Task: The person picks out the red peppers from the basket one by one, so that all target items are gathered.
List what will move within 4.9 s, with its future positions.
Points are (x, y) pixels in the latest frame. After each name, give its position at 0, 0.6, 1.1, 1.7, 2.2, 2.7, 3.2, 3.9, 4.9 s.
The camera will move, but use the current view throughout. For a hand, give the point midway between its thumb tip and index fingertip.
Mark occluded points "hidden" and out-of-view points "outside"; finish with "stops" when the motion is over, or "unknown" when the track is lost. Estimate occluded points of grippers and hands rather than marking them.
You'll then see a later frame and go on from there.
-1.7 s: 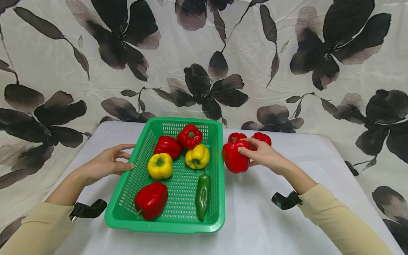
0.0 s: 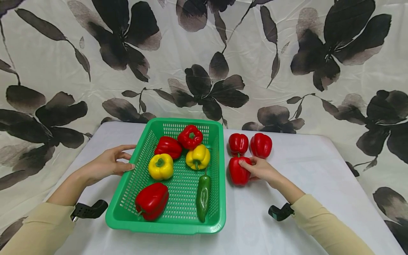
right hand: (236, 162) (236, 162) (236, 164) (236, 163) (240, 160) (242, 151) (234, 144) (209, 138) (168, 164)

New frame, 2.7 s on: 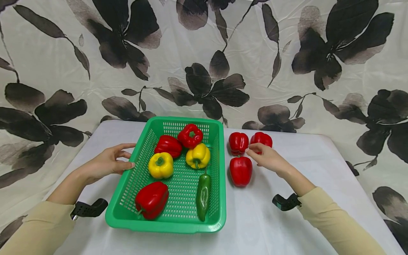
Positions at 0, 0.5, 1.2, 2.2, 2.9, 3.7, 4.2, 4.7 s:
right hand: (242, 150) (235, 143) (209, 137) (168, 164) (151, 178) (142, 193) stops

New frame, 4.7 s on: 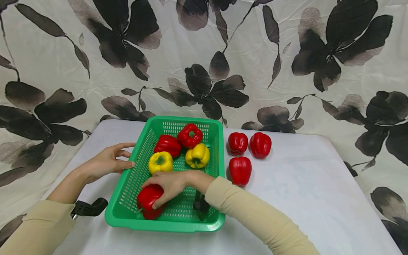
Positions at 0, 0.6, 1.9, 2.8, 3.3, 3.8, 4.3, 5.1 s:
red bell pepper: (152, 200) (153, 199) (166, 180) (197, 156) (219, 152) (239, 151) (255, 154) (267, 162)
right hand: (143, 196) (144, 195) (160, 175) (194, 148) (216, 146) (236, 145) (252, 148) (264, 155)

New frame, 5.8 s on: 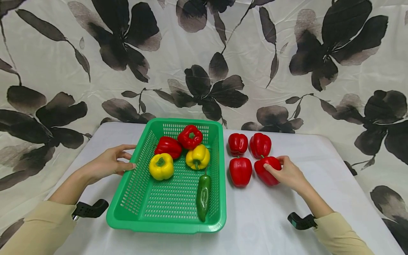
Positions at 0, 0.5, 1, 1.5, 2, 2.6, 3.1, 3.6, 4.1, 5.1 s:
right hand: (265, 162) (260, 164) (260, 164) (263, 166) (265, 167) (266, 163) (264, 151) (252, 141) (236, 130) (203, 119)

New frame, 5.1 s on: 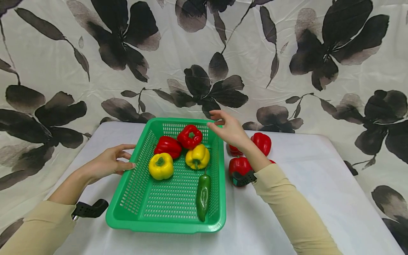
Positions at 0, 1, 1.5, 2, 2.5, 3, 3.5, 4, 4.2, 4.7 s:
red bell pepper: (190, 137) (190, 137) (189, 136) (189, 136) (188, 136) (189, 130) (190, 126) (192, 126) (193, 126) (199, 130)
right hand: (203, 119) (185, 126) (185, 131) (186, 135) (185, 136) (188, 130) (188, 124) (188, 121) (191, 121) (196, 124)

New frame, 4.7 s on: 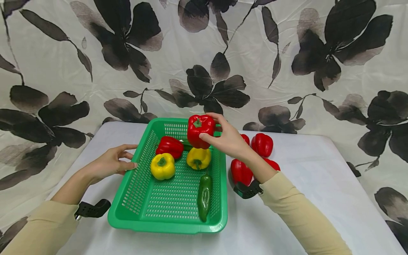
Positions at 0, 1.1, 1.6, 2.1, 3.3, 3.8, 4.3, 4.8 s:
red bell pepper: (201, 130) (227, 147) (237, 158) (242, 173) (247, 208) (245, 210) stops
right hand: (198, 124) (224, 138) (234, 150) (239, 165) (241, 194) stops

